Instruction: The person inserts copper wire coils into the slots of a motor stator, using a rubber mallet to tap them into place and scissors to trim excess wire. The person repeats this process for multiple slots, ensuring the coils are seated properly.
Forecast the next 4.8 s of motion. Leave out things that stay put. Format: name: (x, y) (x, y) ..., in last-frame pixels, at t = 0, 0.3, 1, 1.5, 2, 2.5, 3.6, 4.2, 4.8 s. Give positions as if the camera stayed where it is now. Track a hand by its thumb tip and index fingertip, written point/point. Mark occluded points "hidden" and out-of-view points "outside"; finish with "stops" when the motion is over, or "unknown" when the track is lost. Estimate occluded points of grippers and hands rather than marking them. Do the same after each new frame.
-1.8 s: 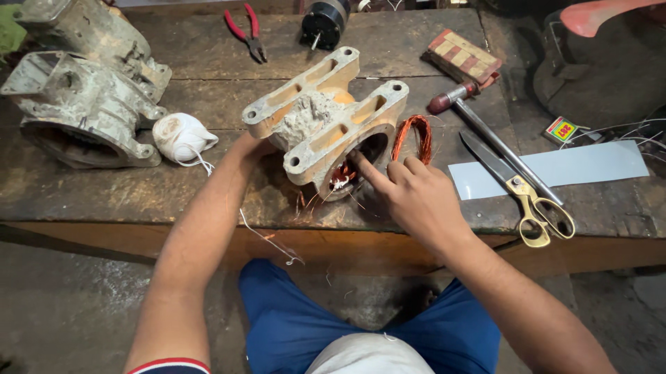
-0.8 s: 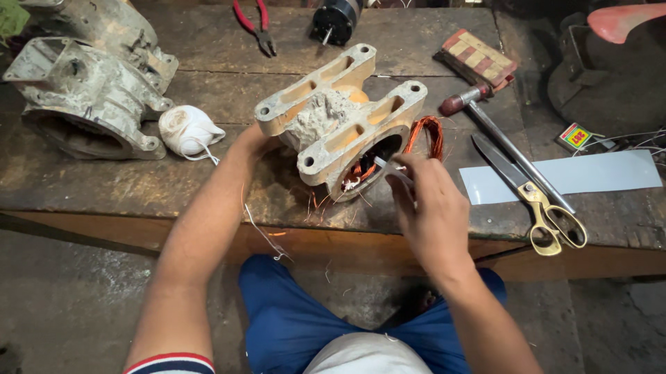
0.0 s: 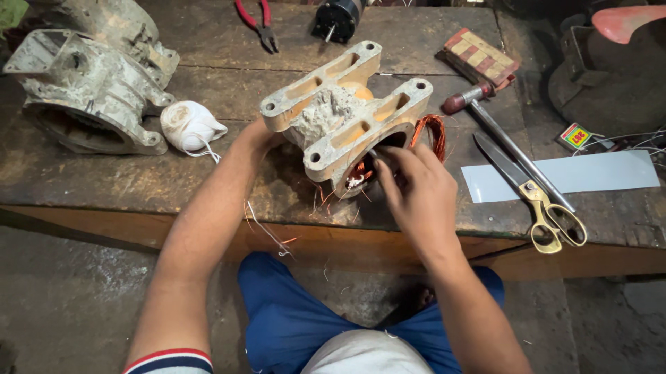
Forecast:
orange motor stator housing: (349, 125) (348, 122) (348, 126) (344, 124) (349, 125) (350, 120) (349, 122) (360, 130) (367, 119)
left hand: (312, 104)/(325, 90) (311, 101)/(324, 87) (310, 101)/(322, 88) (311, 102)/(323, 90) (314, 105)/(326, 90) (309, 105)/(322, 89) (312, 118)/(326, 93) (297, 218)/(305, 213) (366, 170)/(362, 156)
right hand: (379, 164)/(388, 156) (380, 162)/(390, 158) (377, 169)/(388, 167) (378, 172)/(385, 167) (379, 167)/(383, 160) (380, 158)/(392, 156) (372, 167)/(382, 162) (365, 193)/(369, 178) (366, 187)/(382, 176)

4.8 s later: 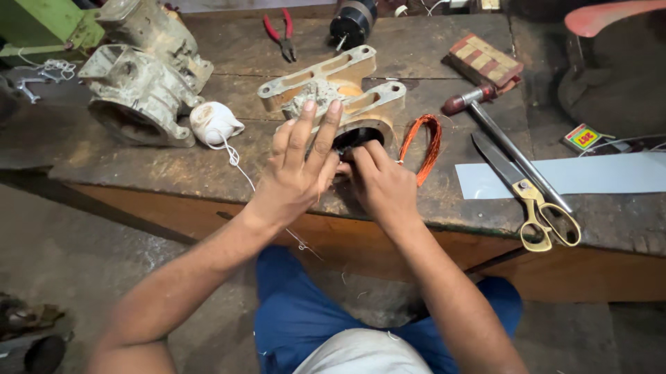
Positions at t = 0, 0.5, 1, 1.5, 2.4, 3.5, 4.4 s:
orange motor stator housing: (335, 106) (335, 104) (333, 109) (319, 117) (346, 128) (349, 130) (359, 129)
left hand: (334, 150)/(330, 138) (325, 163)/(330, 149) (271, 138)/(260, 124) (284, 106)/(265, 93) (326, 211)/(332, 189) (328, 202)/(333, 179) (346, 192)/(349, 180)
right hand: (340, 169)/(355, 160) (352, 177)/(347, 157) (400, 186)/(401, 158) (383, 214)/(397, 188) (389, 201)/(385, 187) (392, 177)/(399, 155) (375, 174)/(403, 163)

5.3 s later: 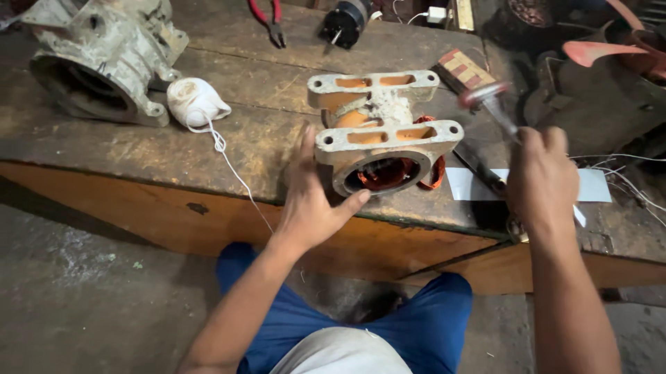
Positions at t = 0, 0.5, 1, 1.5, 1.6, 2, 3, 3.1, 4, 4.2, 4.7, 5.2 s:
orange motor stator housing: (382, 129) (386, 129) (384, 130) (388, 130) (384, 127) (387, 129) (383, 126) (384, 130) (384, 123) (381, 126) (365, 117) (366, 102)
red-tipped mallet with metal handle: (508, 127) (424, 212) (405, 244) (412, 245) (403, 250) (433, 213) (416, 212) (403, 210) (409, 242) (421, 212) (445, 257) (468, 259)
left hand: (362, 196)/(304, 133) (373, 186)/(321, 118) (381, 190)/(324, 119) (378, 189)/(326, 122) (377, 186)/(325, 121) (373, 188)/(330, 123) (383, 192)/(353, 130) (383, 194)/(325, 126) (381, 184)/(325, 124) (379, 195)/(351, 132) (340, 159)/(311, 99) (450, 128)/(416, 94)
right hand: (516, 147)/(520, 132) (450, 246)/(419, 216) (444, 253)/(396, 247) (440, 259)/(408, 239) (436, 259)/(403, 243) (455, 239)/(425, 214) (414, 243)/(427, 212) (409, 245)/(414, 215) (422, 246)/(407, 242) (446, 227)/(422, 207) (460, 268)/(454, 256) (465, 288)/(479, 266)

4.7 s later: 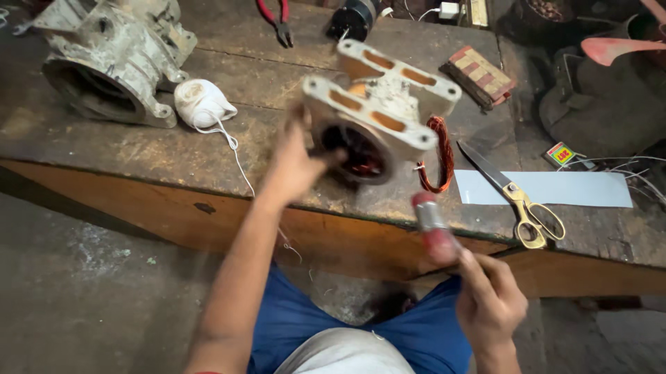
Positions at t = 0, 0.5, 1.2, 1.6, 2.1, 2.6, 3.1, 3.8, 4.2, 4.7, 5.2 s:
orange motor stator housing: (373, 112) (372, 97) (387, 124) (359, 126) (358, 126) (360, 121) (366, 119) (361, 129) (365, 131) (364, 130) (365, 137)
red-tipped mallet with metal handle: (454, 255) (480, 257) (431, 229) (411, 210) (435, 210) (376, 204) (429, 212) (399, 210) (408, 213) (507, 178) (508, 155)
left hand: (347, 155)/(318, 95) (459, 121)/(423, 87) (285, 140)/(318, 91) (308, 106)/(324, 92) (307, 114)/(320, 107) (311, 107)/(325, 94) (310, 114)/(327, 100) (308, 112)/(322, 102) (312, 112)/(326, 101) (213, 126)/(215, 87) (401, 162)/(400, 117)
right hand: (470, 265)/(463, 253) (475, 286)/(490, 264) (435, 268)/(441, 236) (417, 252)/(418, 218) (420, 242)/(435, 220) (372, 239)/(379, 213) (411, 244)/(432, 222) (413, 253)/(405, 219) (411, 250)/(415, 219) (501, 230)/(513, 197) (512, 180)/(512, 161)

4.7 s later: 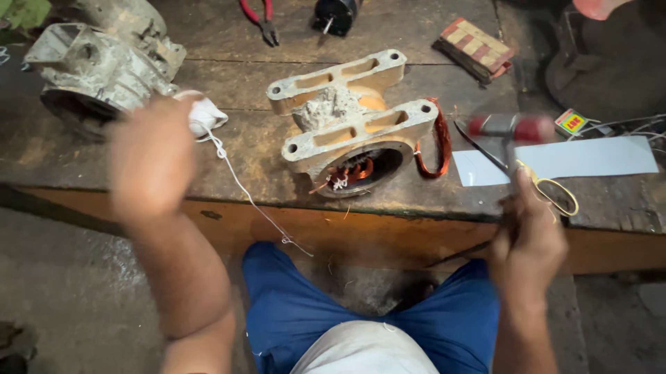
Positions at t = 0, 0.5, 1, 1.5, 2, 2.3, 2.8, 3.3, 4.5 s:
orange motor stator housing: (352, 125) (352, 133) (317, 140) (324, 146) (329, 146) (330, 146) (329, 143) (329, 142) (321, 148)
red-tipped mallet with metal handle: (511, 161) (518, 133) (526, 133) (532, 146) stops
copper wire coil: (433, 140) (433, 140) (433, 140) (433, 140) (433, 140) (433, 140) (433, 140) (433, 140) (529, 187)
brass-handled scissors: (517, 172) (517, 172) (517, 172) (517, 172) (517, 172) (517, 172) (517, 172) (517, 172) (504, 195)
left hand: (195, 141)/(193, 101) (385, 158)/(383, 108) (300, 178)/(294, 136) (264, 132)/(261, 96) (307, 125)/(317, 123) (304, 118)/(315, 118) (305, 107)/(314, 104) (308, 100)/(323, 100) (415, 260)/(423, 219)
right hand: (513, 218)/(522, 181) (527, 159)/(525, 138) (537, 171)/(536, 148) (381, 215)/(377, 194) (367, 196)/(346, 171) (363, 196)/(344, 172) (361, 194)/(348, 173) (358, 195)/(343, 171) (582, 213)/(567, 211)

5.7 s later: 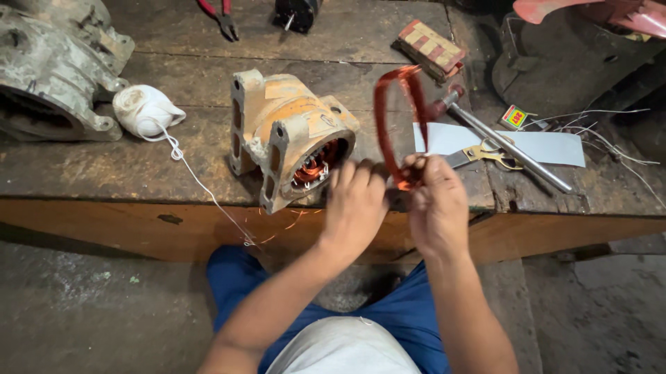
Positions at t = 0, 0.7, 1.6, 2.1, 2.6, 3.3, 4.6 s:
copper wire coil: (402, 128) (480, 199) (403, 264) (407, 273) (384, 281) (382, 275) (493, 230)
left hand: (381, 193)/(382, 172) (418, 242)/(392, 166) (376, 246)/(392, 229) (382, 262)/(378, 285) (378, 273)/(378, 281) (382, 280)/(376, 285) (322, 209)/(329, 184)
right hand: (439, 158)/(421, 162) (513, 236)/(484, 231) (444, 253)/(432, 244) (424, 303)/(419, 241) (388, 300)/(395, 275) (416, 274)/(414, 271) (540, 286)/(535, 295)

